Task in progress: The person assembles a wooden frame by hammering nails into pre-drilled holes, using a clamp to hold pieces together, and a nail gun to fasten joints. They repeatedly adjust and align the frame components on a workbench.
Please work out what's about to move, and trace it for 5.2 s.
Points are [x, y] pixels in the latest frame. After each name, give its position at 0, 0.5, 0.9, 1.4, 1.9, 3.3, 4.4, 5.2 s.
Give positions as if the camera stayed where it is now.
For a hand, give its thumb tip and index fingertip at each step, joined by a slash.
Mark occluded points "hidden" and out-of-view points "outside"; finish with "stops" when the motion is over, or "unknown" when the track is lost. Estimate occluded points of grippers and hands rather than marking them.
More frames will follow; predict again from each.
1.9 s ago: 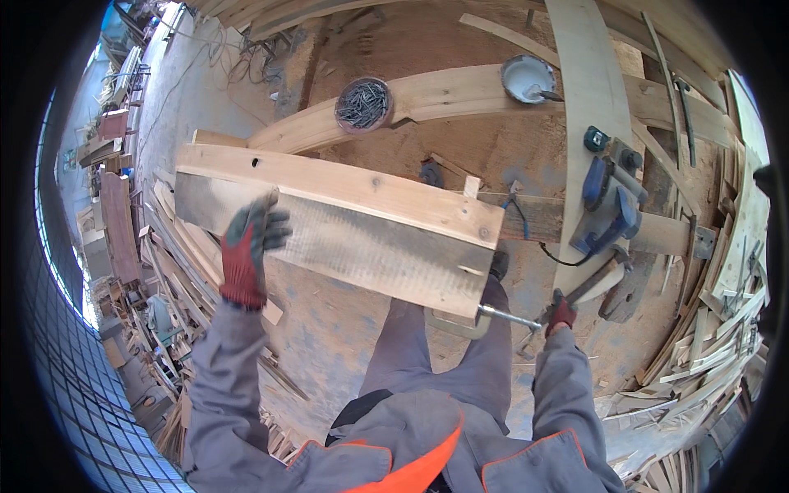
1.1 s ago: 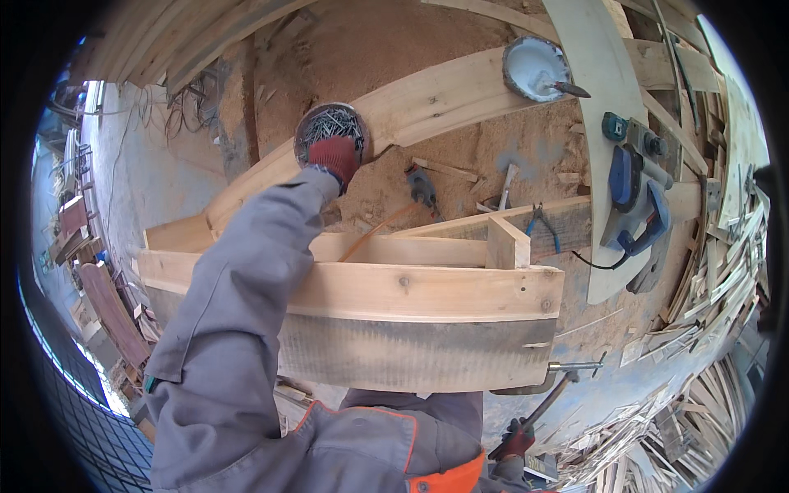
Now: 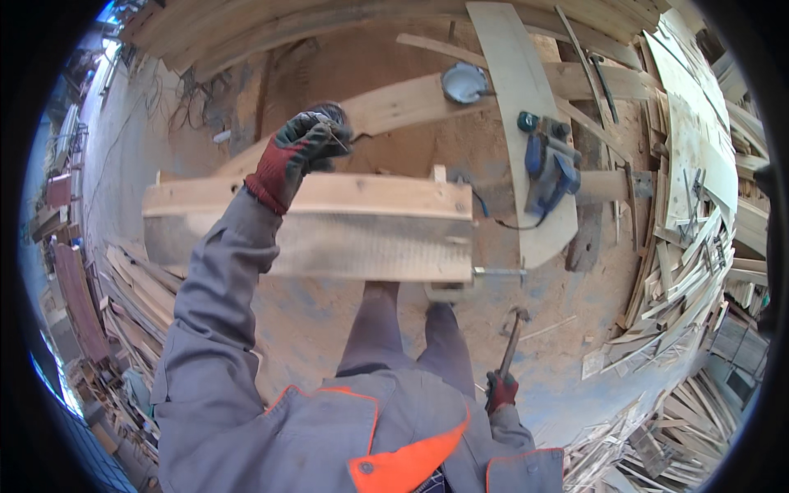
claw hammer: [510, 346] [536, 343] [541, 323] [592, 335] [539, 329] [526, 293] [533, 306] [504, 306]
steel nail: hidden hidden hidden [392, 294] [424, 221] [436, 238] stops
left hand: [325, 123]/[332, 125] outside outside [403, 305]/[401, 293] [427, 232]/[428, 223] [371, 237]/[379, 219] [357, 250]/[369, 233] [411, 190]/[384, 161]
right hand: [490, 374]/[495, 373] [526, 370]/[529, 370] [539, 357]/[543, 357] [564, 376]/[565, 363] [525, 393]/[526, 378] [516, 357]/[510, 351] [522, 357]/[522, 357] [504, 357]/[511, 358]

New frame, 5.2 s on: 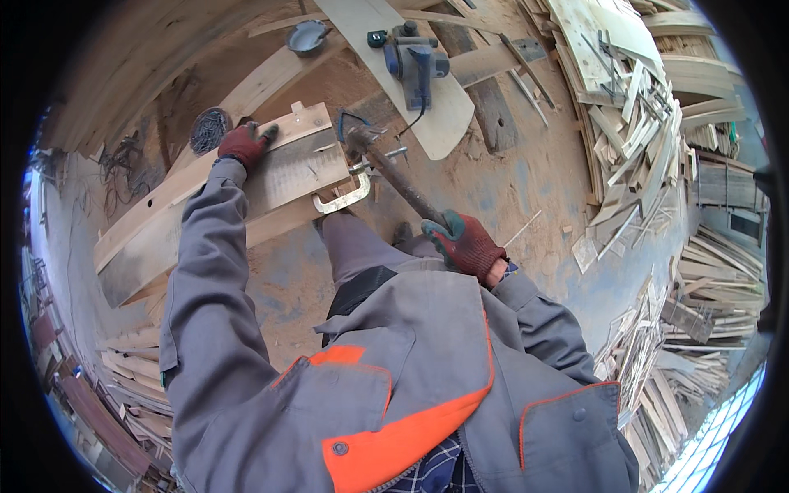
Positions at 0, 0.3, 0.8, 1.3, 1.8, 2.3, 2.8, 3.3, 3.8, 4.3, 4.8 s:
claw hammer: [397, 179] [391, 184] [379, 158] [359, 132] [405, 77] [438, 46] [491, 30] [518, 26] [498, 69] [367, 170] [366, 161]
left hand: [278, 130]/[254, 124] [272, 120]/[251, 125] [263, 107]/[246, 118] [262, 105]/[248, 120] [262, 104]/[247, 121] [263, 104]/[248, 120] [263, 104]/[249, 119] [263, 104]/[248, 120] [263, 105]/[247, 123] [261, 105]/[246, 103] outside
right hand: [427, 231]/[441, 234] [418, 230]/[435, 229] [401, 209]/[416, 201] [399, 198]/[396, 190] [401, 174]/[397, 168] [402, 162]/[406, 162] [412, 146]/[406, 156] [395, 163]/[396, 155] [407, 168]/[399, 167] [393, 217]/[415, 206] [402, 204]/[415, 196]

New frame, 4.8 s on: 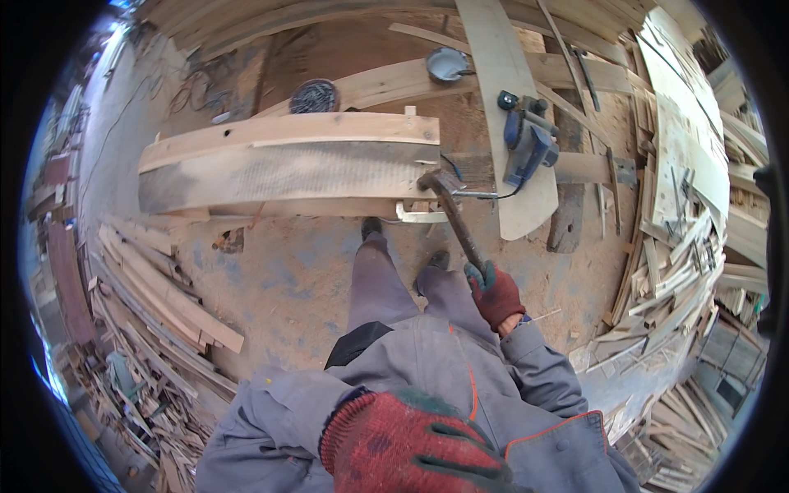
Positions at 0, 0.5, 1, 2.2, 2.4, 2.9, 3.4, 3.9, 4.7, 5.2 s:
claw hammer: [456, 222] [455, 214] [456, 216] [456, 218] [456, 218] [450, 181] [455, 193] [478, 142] [444, 184] [446, 187]
steel nail: hidden hidden [426, 234] [406, 151] stops
left hand: outside [456, 375]/[466, 361] [418, 241]/[414, 235] [404, 145]/[403, 142] [402, 151]/[402, 143] [407, 157]/[401, 145] [396, 149]/[394, 126] [364, 128]/[348, 109] stops
right hand: [468, 277]/[482, 273] [468, 268]/[477, 267] [466, 269]/[468, 275] [459, 271]/[467, 276] [459, 274]/[468, 277] [463, 234]/[476, 229] [467, 258]/[482, 259] [483, 236]/[488, 228] [454, 237]/[469, 237] [458, 240]/[471, 234]

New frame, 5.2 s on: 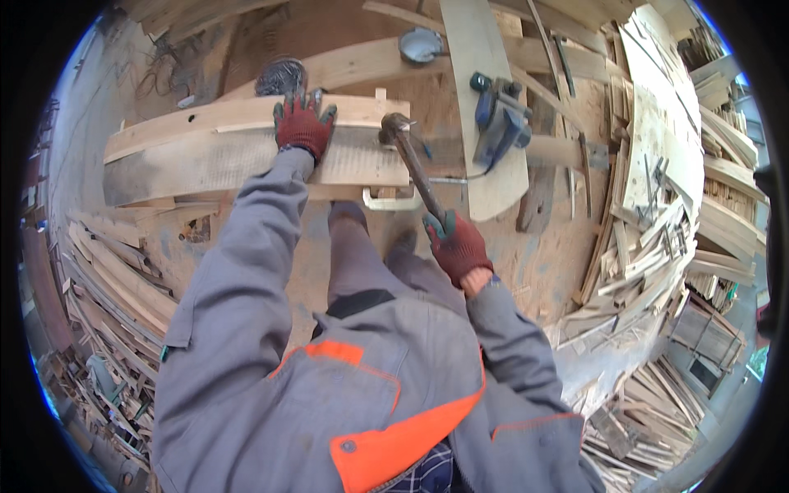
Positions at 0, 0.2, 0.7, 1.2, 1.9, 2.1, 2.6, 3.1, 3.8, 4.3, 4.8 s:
claw hammer: [415, 170] [463, 114] [414, 182] [513, 223] [496, 193] [499, 215] stops
right hand: [428, 226]/[441, 219] [444, 213]/[460, 200] [429, 232]/[444, 230] [497, 260]/[510, 251] [482, 216]/[502, 209] [480, 183]/[502, 168] [409, 146]/[419, 141] [428, 135]/[436, 127] [433, 142]/[431, 138] [419, 149]/[418, 151] [426, 138]/[429, 146]

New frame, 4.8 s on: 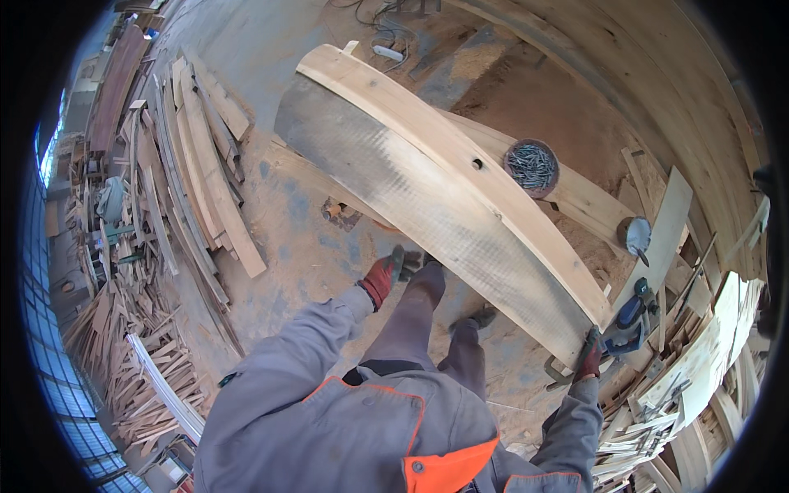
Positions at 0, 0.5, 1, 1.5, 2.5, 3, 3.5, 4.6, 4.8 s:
pneumatic nail gun: hidden hidden hidden hidden [520, 200] [528, 214] [545, 218] [484, 328] [474, 313]
orange air hose: [385, 227] [384, 250] [384, 278] [458, 319] [419, 341] [495, 234] [498, 250] [419, 331] [409, 350]
left hand: [402, 254]/[413, 258] [425, 240]/[425, 225] [454, 308]/[447, 305] [449, 346]/[439, 334] [470, 253]/[474, 265] [475, 261]/[473, 270] [470, 272]/[467, 280] [401, 343]/[409, 340] [389, 361]/[400, 356]
right hand: [597, 328]/[588, 324] [598, 338]/[593, 335] [592, 338]/[592, 334] [590, 342]/[608, 333] [446, 341]/[454, 328] [448, 360]/[446, 349] [481, 338]/[480, 327] [505, 332]/[503, 315] [493, 343]/[491, 322]

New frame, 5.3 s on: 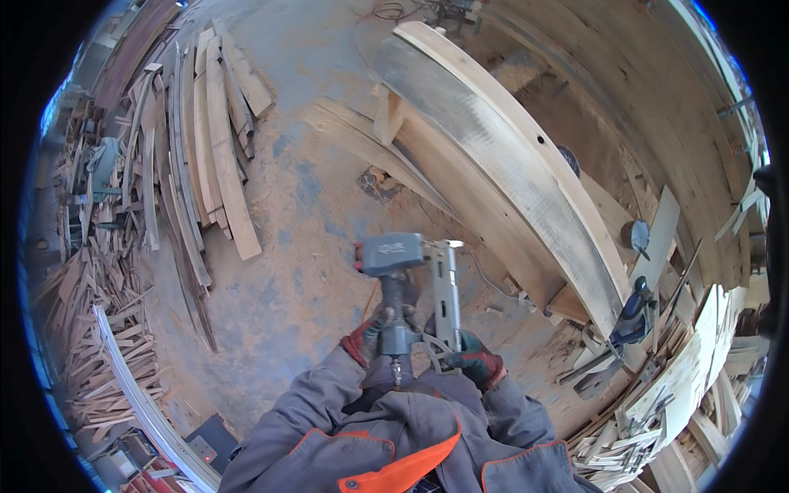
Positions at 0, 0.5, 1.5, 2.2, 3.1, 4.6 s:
pneumatic nail gun: [409, 286] [65, 257] [75, 97] outside hidden hidden
orange air hose: [372, 299] [186, 251] [153, 23] outside hidden outside
left hand: [386, 311]/[407, 311] [102, 250]/[111, 256] [143, 73]/[138, 75] outside unknown
right hand: [447, 358]/[436, 334] [345, 247]/[351, 241] [271, 57]/[275, 65] [355, 49]/[351, 55] [349, 38]/[347, 40] [282, 34]/[282, 35]

